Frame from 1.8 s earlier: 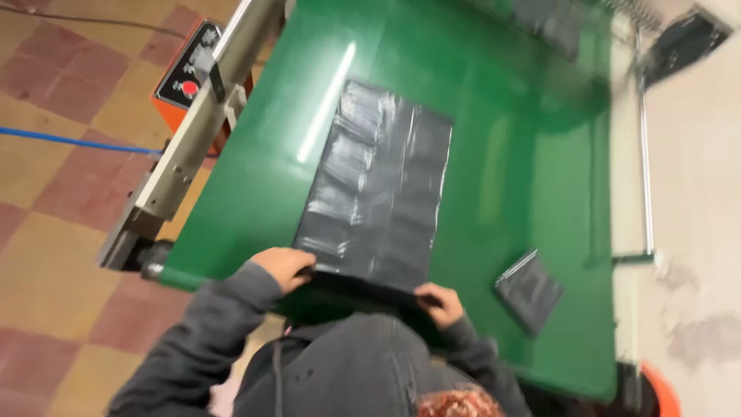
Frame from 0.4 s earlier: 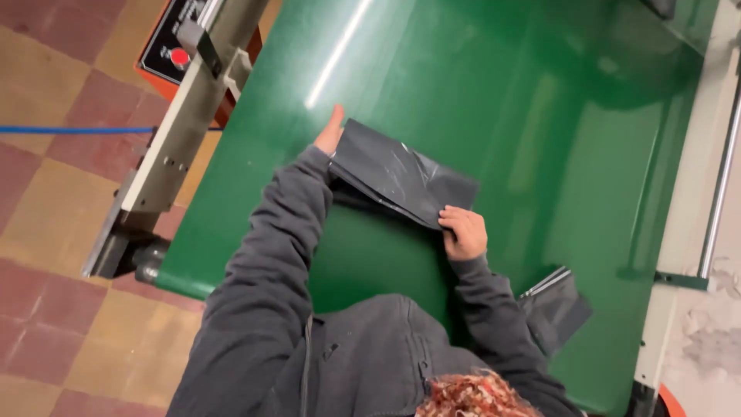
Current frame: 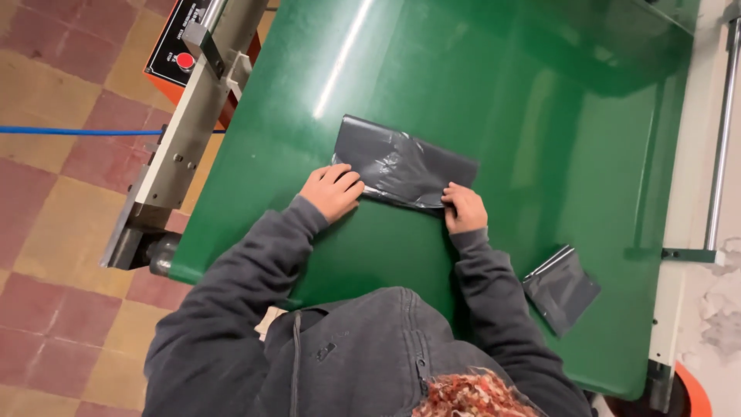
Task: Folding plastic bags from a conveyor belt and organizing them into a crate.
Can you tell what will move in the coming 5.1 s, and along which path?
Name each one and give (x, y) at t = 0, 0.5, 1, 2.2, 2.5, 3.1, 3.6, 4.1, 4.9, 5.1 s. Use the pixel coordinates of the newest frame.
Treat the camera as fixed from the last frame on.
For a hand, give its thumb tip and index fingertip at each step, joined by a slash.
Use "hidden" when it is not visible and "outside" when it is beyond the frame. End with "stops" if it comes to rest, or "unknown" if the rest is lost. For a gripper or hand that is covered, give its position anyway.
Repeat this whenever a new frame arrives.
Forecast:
black plastic bag: (404, 166) (432, 224) (477, 239) (666, 364) outside outside hidden hidden hidden hidden
black plastic bag: (562, 290) (562, 290) (562, 290) (534, 310) outside outside hidden hidden hidden hidden
black plastic bag: hidden hidden hidden hidden hidden hidden hidden (637, 155) (610, 208) (622, 222)
left hand: (354, 204)/(360, 183) (414, 181)/(412, 213) (470, 219)/(468, 207) (638, 346)/(665, 341) outside (623, 371)/(630, 370) (589, 346)/(571, 340) (587, 332)/(574, 327) (590, 330)/(596, 290) (577, 317)/(581, 309)
right hand: (448, 203)/(446, 199) (427, 267)/(421, 250) (470, 255)/(467, 250) (680, 361)/(712, 332) outside outside outside (633, 288)/(645, 287) (657, 296)/(672, 296) (697, 323)/(688, 315)

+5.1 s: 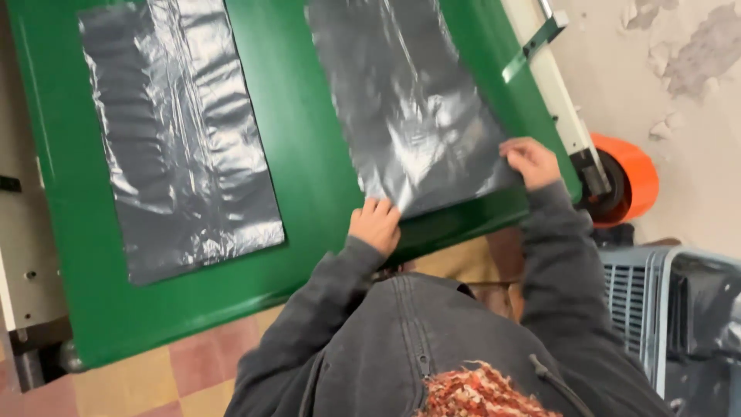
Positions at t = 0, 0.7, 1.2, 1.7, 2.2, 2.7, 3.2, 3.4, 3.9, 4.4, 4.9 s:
black plastic bag: (411, 104) (366, 121) (358, 116) (349, 133) (380, 142) (392, 148) (433, 112) stops
black plastic bag: (183, 137) (183, 137) (183, 137) (183, 137) (183, 137) (183, 137) (154, 133) (161, 115) (183, 125) (209, 91) (188, 73)
left hand: (395, 228)/(393, 219) (306, 70)/(289, 64) (306, 64)/(285, 44) (251, 98)/(296, 101) (364, 189)/(360, 183) (372, 125)/(356, 125) (263, 227)/(220, 196) (244, 230)/(219, 206) (153, 260)/(148, 246) (81, 22)/(71, 27) (122, 25)/(125, 37)
right hand: (510, 156)/(506, 151) (408, 46)/(418, 42) (380, 46)/(381, 33) (408, 125)/(401, 118) (385, 180)/(367, 158) (417, 152)/(411, 152) (288, 195)/(277, 177) (259, 187)/(248, 166) (292, 200)/(288, 194) outside (184, 3)/outside

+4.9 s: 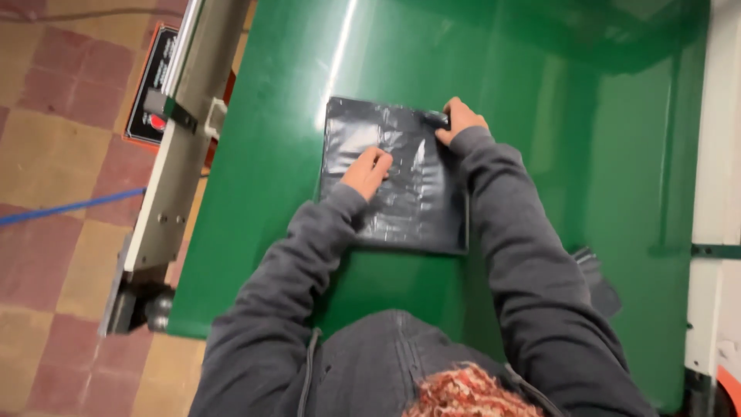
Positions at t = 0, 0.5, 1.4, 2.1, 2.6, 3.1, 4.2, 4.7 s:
black plastic bag: (597, 284) (597, 284) (597, 284) (597, 284) (540, 317) outside hidden hidden
black plastic bag: (396, 176) (405, 212) (403, 263) (541, 332) (538, 308) (545, 385) hidden hidden
left hand: (391, 156)/(380, 154) (300, 178)/(350, 179) (382, 260)/(379, 264) (583, 362)/(570, 351) (594, 336)/(578, 317) outside outside/(548, 416) outside
right hand: (436, 133)/(447, 114) (457, 256)/(449, 244) (427, 317)/(422, 304) (612, 384)/(650, 390) (609, 350)/(647, 345) outside outside (680, 380)/(702, 378)

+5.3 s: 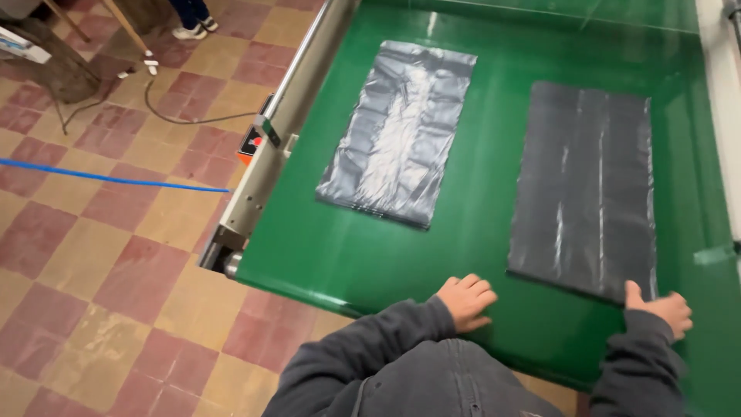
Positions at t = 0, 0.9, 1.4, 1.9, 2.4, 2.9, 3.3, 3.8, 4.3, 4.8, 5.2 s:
black plastic bag: (587, 188) (544, 236) (532, 257) (515, 256) (523, 244) (533, 270) (553, 288) (563, 279) stops
black plastic bag: (399, 131) (399, 131) (399, 131) (399, 131) (399, 131) (399, 131) (399, 131) (399, 131) (354, 178) (365, 211) (399, 200)
left hand: (486, 320)/(489, 299) (493, 351)/(489, 301) (475, 270)/(471, 261) (479, 189)/(470, 187) (464, 195)/(494, 214) (478, 291)/(487, 274) (534, 262)/(531, 286) (501, 266)/(488, 245) (364, 294)/(362, 263) (315, 306)/(315, 296) (355, 157)/(353, 154)
right hand: (628, 284)/(674, 297) (602, 328)/(617, 309) (632, 335)/(620, 326) (567, 213)/(584, 190) (581, 227)/(587, 216) (580, 313)/(574, 291) (544, 335)/(541, 321) (591, 321)/(600, 316) (400, 255)/(392, 242) (415, 321)/(414, 313) (458, 177)/(461, 166)

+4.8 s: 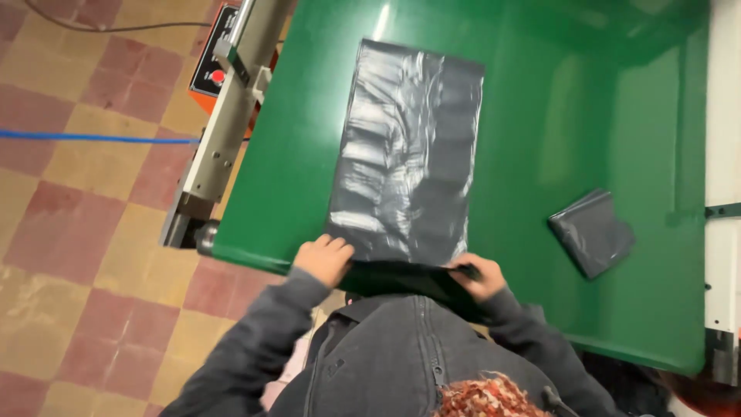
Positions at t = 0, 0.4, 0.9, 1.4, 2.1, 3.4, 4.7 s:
black plastic bag: (592, 233) (592, 233) (592, 233) (592, 233) (592, 233) (557, 221) outside
black plastic bag: (408, 162) (426, 141) (420, 137) (412, 145) (419, 196) (566, 215) outside
left hand: (348, 265)/(347, 254) (379, 90)/(374, 85) (378, 68)/(365, 66) (324, 103)/(365, 120) (392, 210)/(393, 211) (552, 190)/(553, 176) (579, 287)/(585, 274)
right hand: (453, 274)/(453, 267) (497, 118)/(501, 104) (457, 98)/(467, 85) (464, 166)/(459, 158) (402, 249)/(392, 235) (587, 226)/(617, 218) outside

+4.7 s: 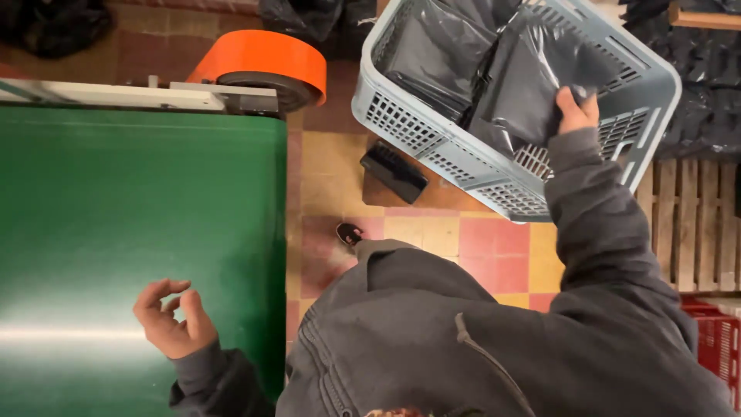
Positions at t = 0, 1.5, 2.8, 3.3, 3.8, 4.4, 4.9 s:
black plastic bag: (533, 90) (569, 105) hidden hidden hidden hidden hidden
black plastic bag: (535, 81) (571, 97) hidden hidden hidden hidden hidden
black plastic bag: hidden (336, 409) (172, 354) outside (194, 313) (186, 373) (205, 378)
left hand: (188, 291)/(167, 286) (590, 190)/(612, 165) (320, 304)/(280, 314) (274, 405)/(266, 399) (135, 320)/(133, 326) (172, 371)/(182, 322) (265, 382)/(230, 391)
right hand: (562, 90)/(567, 86) (581, 161)/(570, 152) (280, 219)/(252, 188) (340, 249)/(325, 245) (145, 226)/(137, 192) (203, 305)/(186, 321) (269, 292)/(250, 300)

